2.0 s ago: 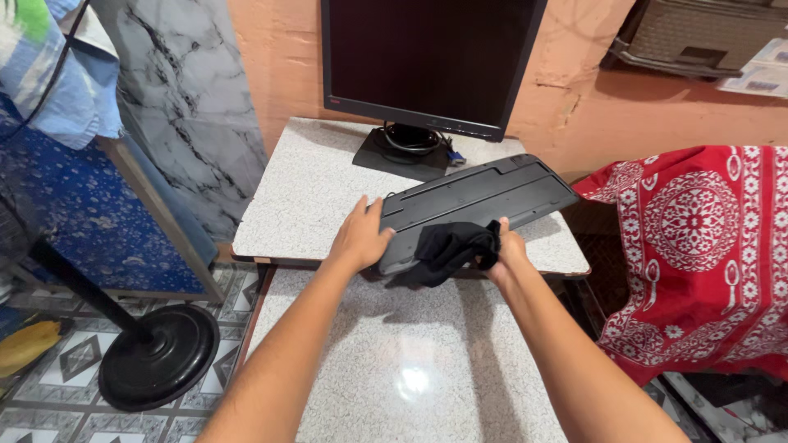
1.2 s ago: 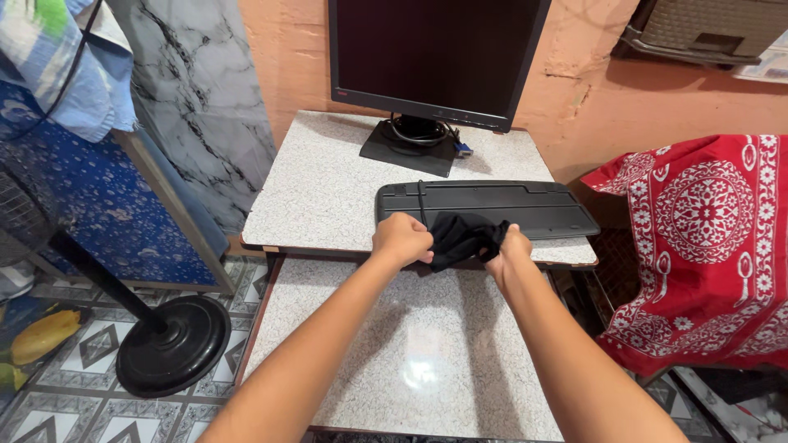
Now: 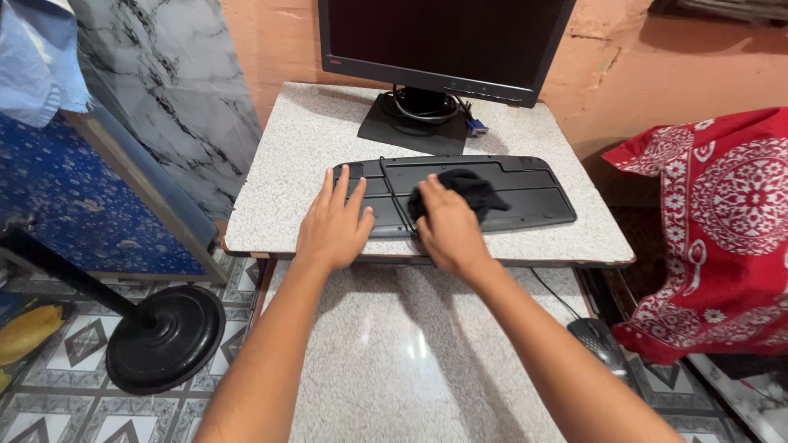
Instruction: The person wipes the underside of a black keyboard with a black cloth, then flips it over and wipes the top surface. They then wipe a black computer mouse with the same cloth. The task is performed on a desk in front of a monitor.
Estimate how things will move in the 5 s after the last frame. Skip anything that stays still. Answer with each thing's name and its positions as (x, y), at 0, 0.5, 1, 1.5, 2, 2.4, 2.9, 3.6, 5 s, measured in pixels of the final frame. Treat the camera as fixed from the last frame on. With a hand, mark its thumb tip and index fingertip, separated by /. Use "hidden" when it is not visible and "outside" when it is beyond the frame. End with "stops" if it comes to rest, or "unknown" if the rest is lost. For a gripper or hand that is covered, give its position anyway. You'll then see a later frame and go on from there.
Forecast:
black cloth: (465, 194) (563, 194) (494, 205) (547, 217) (444, 177) (534, 174) (541, 172) (505, 164) (543, 187)
left hand: (367, 211)/(359, 180) (363, 209)/(361, 180) (328, 197)/(339, 175) (334, 213)/(343, 179) (337, 207)/(344, 179) (336, 206)/(343, 179) (419, 191)/(401, 156) (409, 191)/(398, 162) (400, 186)/(395, 161)
right hand: (422, 217)/(426, 182) (545, 213)/(546, 188) (462, 224)/(470, 208) (528, 232)/(529, 211) (410, 201)/(413, 184) (536, 202)/(524, 182) (535, 195)/(547, 170) (519, 176)/(502, 154) (534, 201)/(551, 187)

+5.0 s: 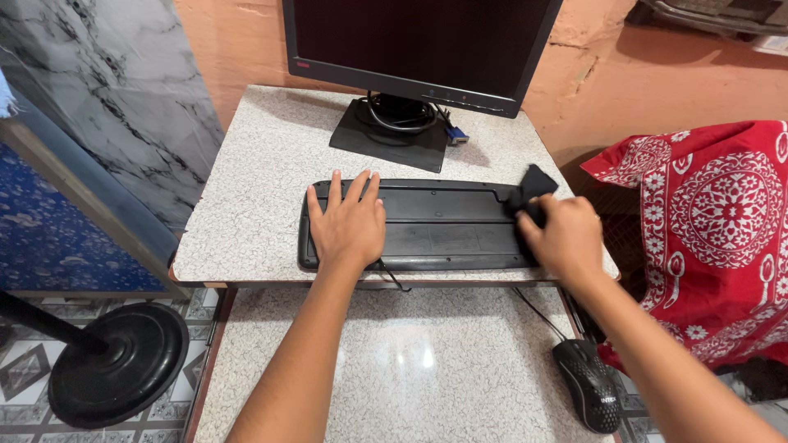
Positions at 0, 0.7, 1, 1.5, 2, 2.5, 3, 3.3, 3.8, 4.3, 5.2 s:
black cloth: (529, 203) (598, 223) (587, 219) (559, 224) (564, 224) (456, 195) (562, 254) (564, 254) (425, 237) (481, 244) (511, 264)
right hand: (521, 218)/(538, 203) (612, 219)/(619, 206) (607, 155)/(631, 159) (549, 239)/(546, 218) (517, 199)/(522, 189) (435, 201)/(432, 178) (550, 238)/(567, 248) (556, 174)/(567, 183) (421, 224)/(410, 201) (487, 214)/(487, 207) (499, 233)/(485, 210)

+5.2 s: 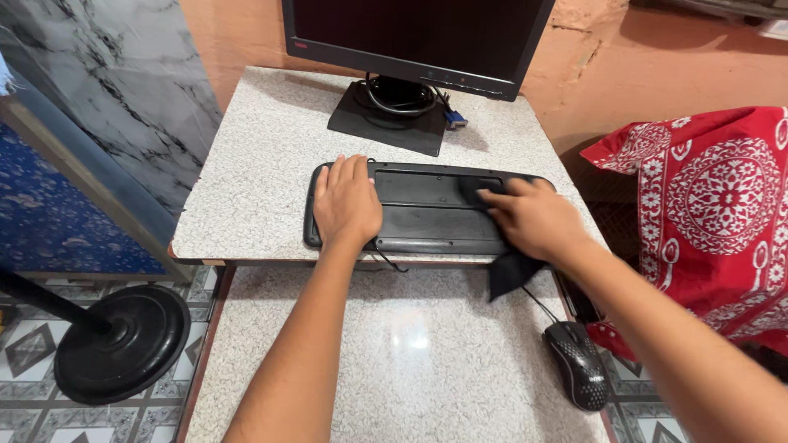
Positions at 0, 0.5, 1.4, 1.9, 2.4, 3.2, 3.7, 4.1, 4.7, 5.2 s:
black cloth: (507, 246) (471, 230) (503, 258) (356, 203) (340, 194) (404, 188) (347, 183) (400, 174) (364, 155) (322, 168)
left hand: (370, 180)/(362, 157) (368, 185)/(363, 160) (416, 198)/(406, 167) (350, 173)/(331, 133) (315, 173)/(313, 130) (431, 221)/(424, 185) (335, 210)/(336, 185) (407, 203)/(412, 188) (363, 194)/(362, 159) (316, 190)/(310, 159)
right hand: (497, 216)/(484, 193) (470, 235)/(472, 217) (502, 208)/(501, 194) (391, 139)/(369, 137) (384, 222)/(393, 222) (457, 218)/(453, 186) (457, 219)/(449, 187) stops

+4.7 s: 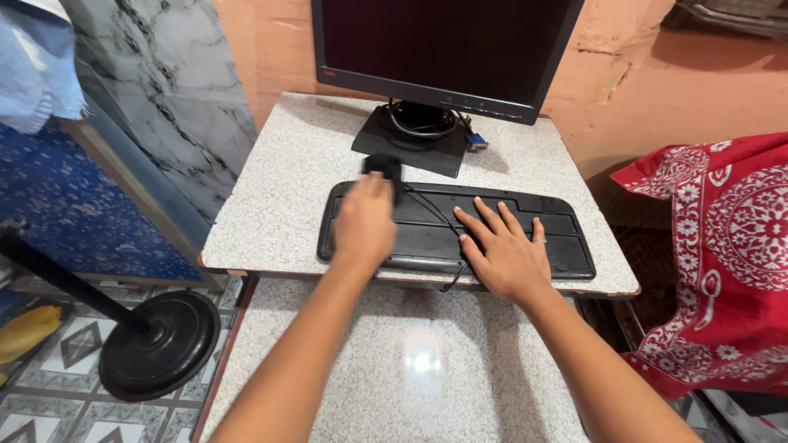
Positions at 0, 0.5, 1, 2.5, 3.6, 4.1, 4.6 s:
black cloth: (383, 176) (342, 187) (377, 191) (498, 151) (531, 221) (469, 197) (517, 207)
left hand: (380, 213)/(381, 180) (335, 208)/(331, 178) (354, 221)/(359, 190) (357, 174)/(367, 157) (351, 211)/(350, 182) (357, 215)/(357, 187) (357, 212)/(357, 186)
right hand: (463, 241)/(459, 209) (466, 241)/(462, 210) (467, 240)/(463, 209) (547, 106)/(554, 93) (536, 253)/(526, 222) (408, 199)/(409, 179) (496, 191)/(513, 169)

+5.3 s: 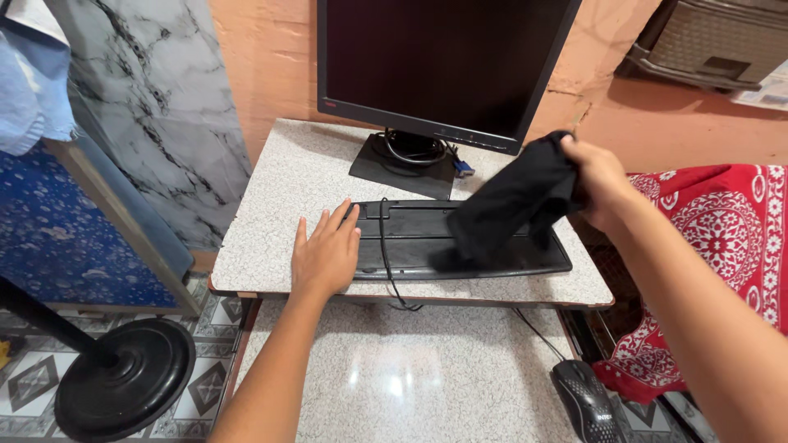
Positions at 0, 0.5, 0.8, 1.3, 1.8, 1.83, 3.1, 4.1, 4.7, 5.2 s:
black cloth: (515, 199) (477, 232) (481, 224) (447, 233) (473, 231) (471, 233) (443, 248) (449, 216) (475, 227) (490, 207)
left hand: (356, 231)/(355, 206) (387, 229)/(391, 213) (448, 238)/(419, 249) (427, 198)/(465, 171) (450, 165)/(430, 184) (443, 183)/(422, 191) (380, 259)/(386, 257) (410, 177)/(398, 182) (493, 200)/(506, 184) (476, 175)/(466, 165)
right hand: (567, 140)/(552, 150) (523, 178)/(513, 182) (537, 162)/(515, 159) (504, 211)/(495, 143) (496, 218)/(526, 212) (498, 216)/(525, 211) (498, 276)/(500, 276) (503, 203)/(502, 195) (487, 174)/(478, 164) (503, 168)/(512, 145)

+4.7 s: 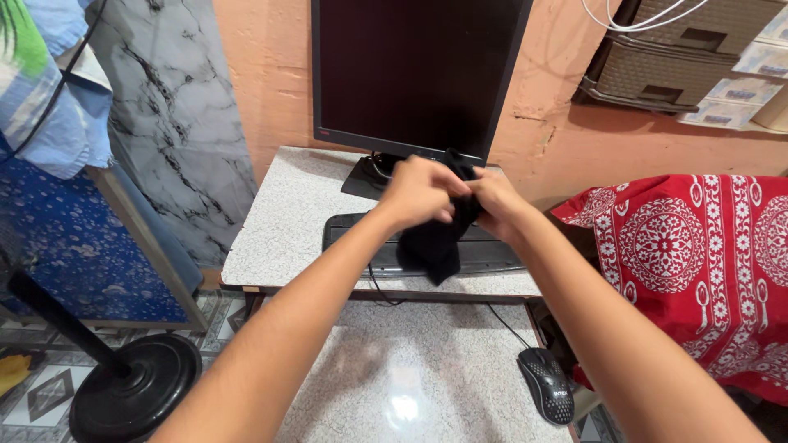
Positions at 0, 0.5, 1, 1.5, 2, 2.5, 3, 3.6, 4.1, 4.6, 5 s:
black keyboard: (425, 245) (425, 245) (425, 245) (430, 240) (416, 242) (422, 239) (419, 236) (415, 234) (421, 233) (418, 233) (414, 234)
black cloth: (440, 228) (451, 210) (438, 246) (408, 243) (456, 251) (388, 254) (508, 253) (427, 247) (437, 240) (447, 243) (411, 241)
left hand: (449, 202)/(461, 190) (437, 184)/(430, 176) (422, 235)/(417, 231) (361, 227)/(371, 210) (354, 249)/(349, 223) (347, 248)/(347, 223) (350, 247)/(337, 215) (371, 261)/(335, 221) (338, 241)/(330, 218) (336, 247)/(332, 221) (335, 247)/(317, 211)
right hand: (448, 183)/(442, 176) (460, 178)/(465, 159) (454, 241)/(452, 229) (410, 255)/(403, 225) (461, 256)/(466, 250) (372, 272)/(374, 243) (523, 265)/(505, 246) (451, 258)/(420, 242) (444, 244)/(439, 227) (462, 245)/(447, 226) (409, 222)/(404, 206)

